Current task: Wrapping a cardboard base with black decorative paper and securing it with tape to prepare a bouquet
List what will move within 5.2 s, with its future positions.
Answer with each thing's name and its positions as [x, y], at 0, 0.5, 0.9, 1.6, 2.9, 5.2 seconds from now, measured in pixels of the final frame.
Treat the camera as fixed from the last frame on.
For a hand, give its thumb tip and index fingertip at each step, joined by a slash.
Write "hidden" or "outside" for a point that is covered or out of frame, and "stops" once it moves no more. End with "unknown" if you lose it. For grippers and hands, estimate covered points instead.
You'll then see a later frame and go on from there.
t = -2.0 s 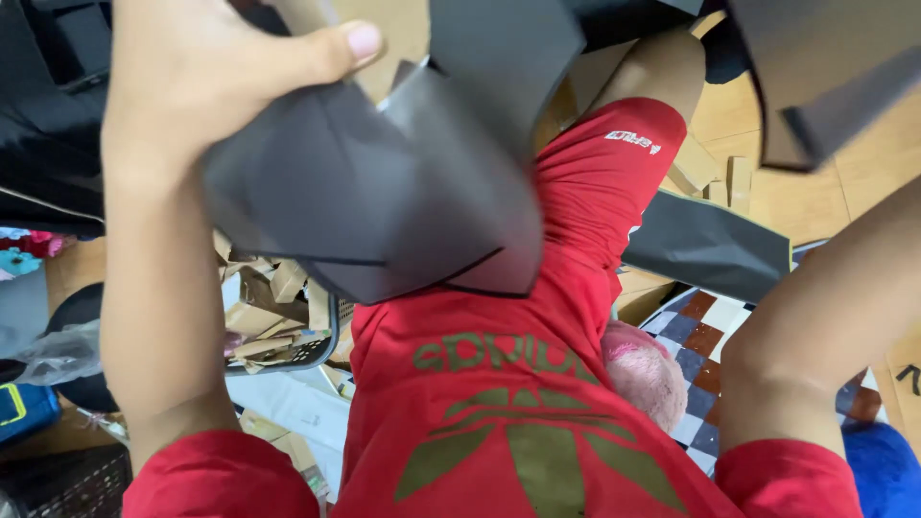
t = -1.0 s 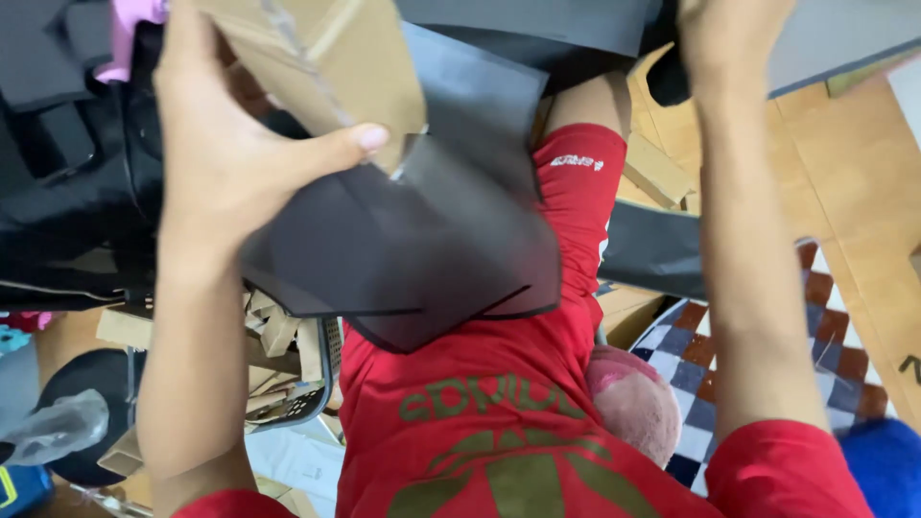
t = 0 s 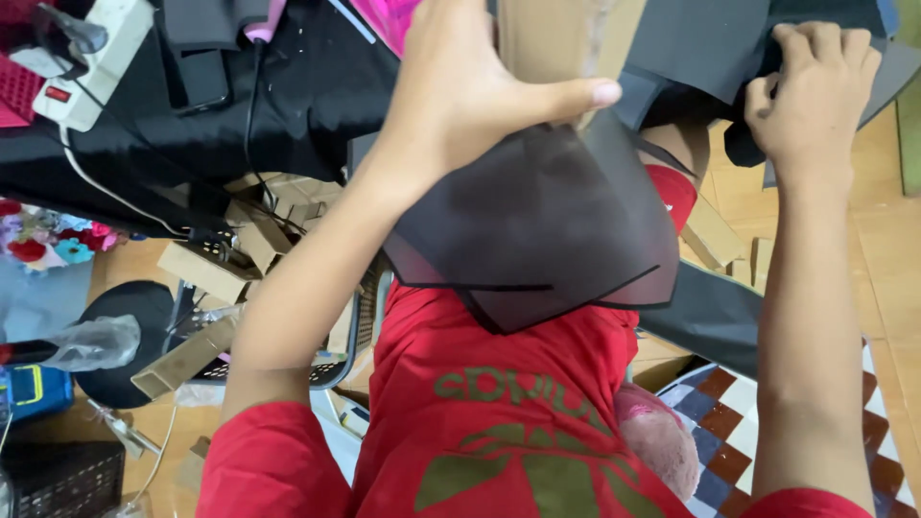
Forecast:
cardboard bouquet base with black wrapping paper: [561, 137] [589, 155] [630, 144] [662, 161] [673, 174] [655, 183]
translucent black wrapping sheet: [878, 79] [826, 96] stops
left hand: [608, 89]/outside [659, 106]/[583, 7] [705, 133]/outside [720, 158]/[654, 36] [672, 178]/[704, 57] unknown
right hand: [774, 83]/[782, 31] [615, 151]/[629, 148] [638, 149]/[656, 182] [672, 178]/[677, 185] [700, 183]/[731, 180] [691, 180]/[706, 179]

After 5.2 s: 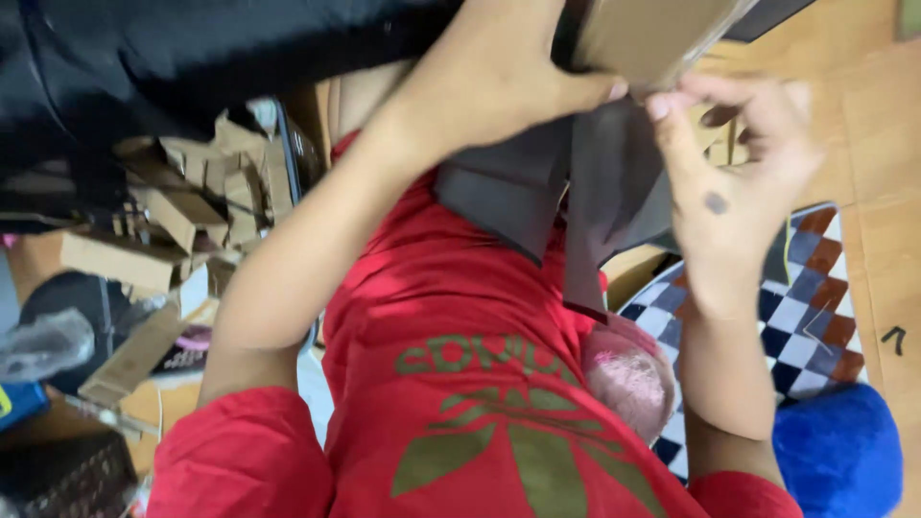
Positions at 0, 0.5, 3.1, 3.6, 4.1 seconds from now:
cardboard bouquet base with black wrapping paper: [612, 101] [651, 99] [596, 1] [573, 12] outside
right hand: [658, 91]/[677, 88] [681, 128]/[678, 146] unknown

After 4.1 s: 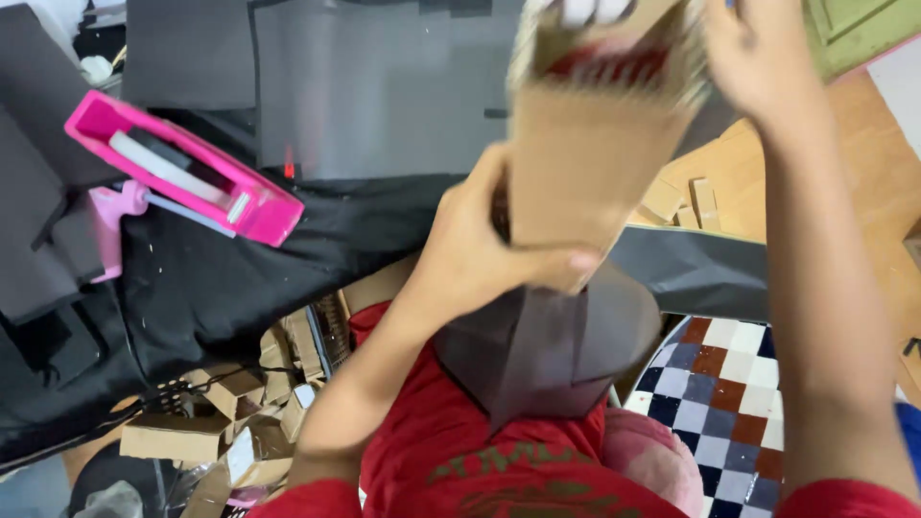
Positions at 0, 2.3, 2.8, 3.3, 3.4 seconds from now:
cardboard bouquet base with black wrapping paper: [561, 259] [734, 248] [744, 295] [719, 294] [717, 306]
left hand: [590, 267]/[548, 160] [538, 375]/[547, 334] [541, 391]/[518, 415] [562, 517]/[521, 437] outside/[584, 377]

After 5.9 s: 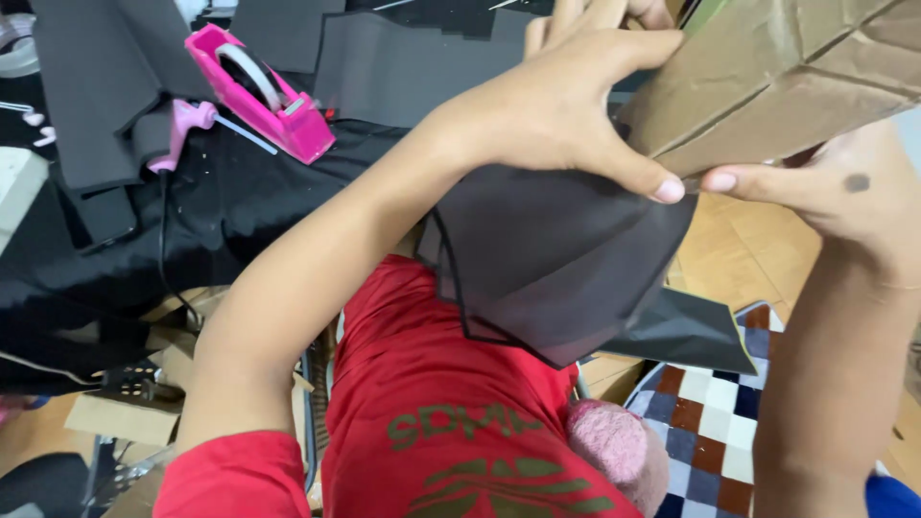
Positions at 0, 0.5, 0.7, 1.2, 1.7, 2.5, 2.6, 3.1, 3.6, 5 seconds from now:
cardboard bouquet base with black wrapping paper: [648, 173] [755, 197] [776, 271] [738, 311] [697, 298] [629, 280] [629, 288] [623, 289] [619, 311] [628, 298]
left hand: [676, 192]/[689, 82] [707, 247]/[672, 283] [692, 241]/[684, 277] [693, 271]/[677, 331] [682, 284]/[661, 302] [612, 298]/[578, 297] [611, 291]/[591, 296] [594, 294]/[561, 304] [570, 337]/[533, 307] [571, 313]/[549, 273]
right hand: [704, 174]/[729, 73] [781, 205]/[778, 222] [818, 291]/[810, 304] [673, 296]/[675, 321] [628, 346]/[644, 340] [826, 291]/[831, 299] [828, 296]/[836, 302] [826, 265]/[839, 274] [823, 311]/[842, 296] [650, 258]/[688, 311]

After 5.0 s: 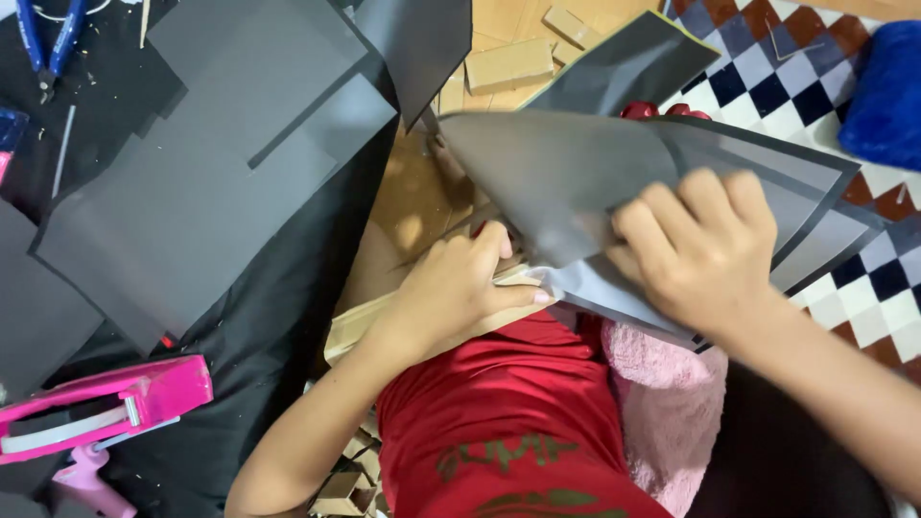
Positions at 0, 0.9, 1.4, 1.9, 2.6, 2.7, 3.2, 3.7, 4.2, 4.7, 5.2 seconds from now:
cardboard bouquet base with black wrapping paper: [583, 252] [591, 226] [578, 229] [569, 190] [573, 144] [573, 141] [571, 146] [584, 158] [578, 168] [548, 182] [575, 226]
left hand: [548, 299]/[496, 267] [563, 269]/[527, 243] [543, 275]/[523, 253] [554, 228]/[524, 216] [565, 206]/[551, 168] [568, 208]/[559, 163] [560, 219]/[549, 168] [576, 235]/[568, 175] [549, 269]/[566, 188] [503, 278]/[541, 206] [509, 283]/[555, 261]
right hand: [571, 218]/[645, 235] [563, 263]/[596, 264] [560, 265]/[558, 243] [558, 255]/[571, 241] [559, 192]/[538, 190] [557, 195]/[534, 192] [544, 209]/[516, 212] [548, 225]/[518, 235] [587, 231]/[527, 230] [702, 232]/[670, 227] [770, 83]/[776, 51]

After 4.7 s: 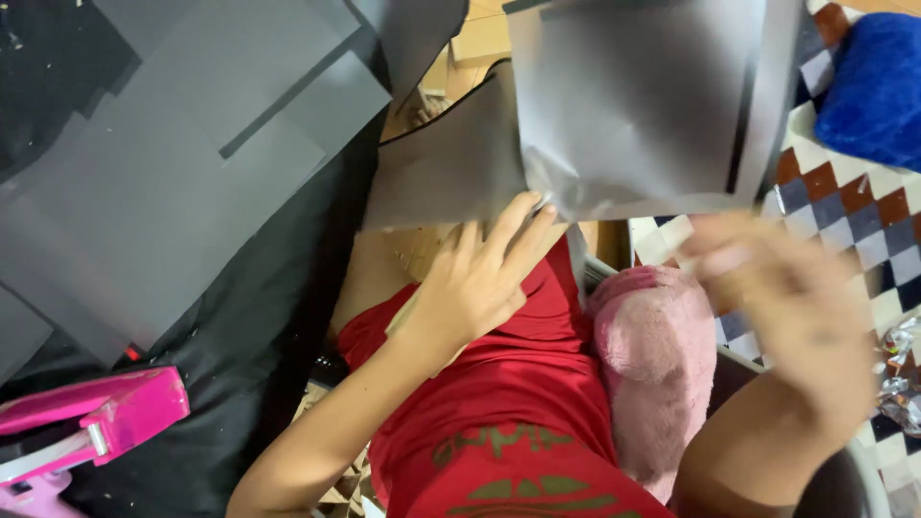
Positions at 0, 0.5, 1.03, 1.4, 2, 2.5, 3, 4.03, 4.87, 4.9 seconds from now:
cardboard bouquet base with black wrapping paper: [554, 180] [581, 228] [587, 242] [601, 254] [609, 259] [607, 219] [605, 199] [612, 202] [605, 210] [603, 212]
left hand: [502, 278]/[547, 207] [512, 288]/[561, 266] [542, 306]/[579, 283] [547, 307]/[586, 289] [557, 312]/[598, 292] [548, 311]/[594, 246] [552, 303]/[593, 233] [569, 315]/[599, 237] [541, 306]/[598, 252] [538, 303]/[595, 256]
right hand: [720, 246]/[684, 236] [791, 86]/[798, 52] [613, 259]/[592, 257] [603, 256]/[578, 252] [593, 267]/[576, 244] [741, 237]/[733, 221] [638, 224]/[643, 240] [644, 240]/[650, 238] [919, 251]/[831, 286] unknown

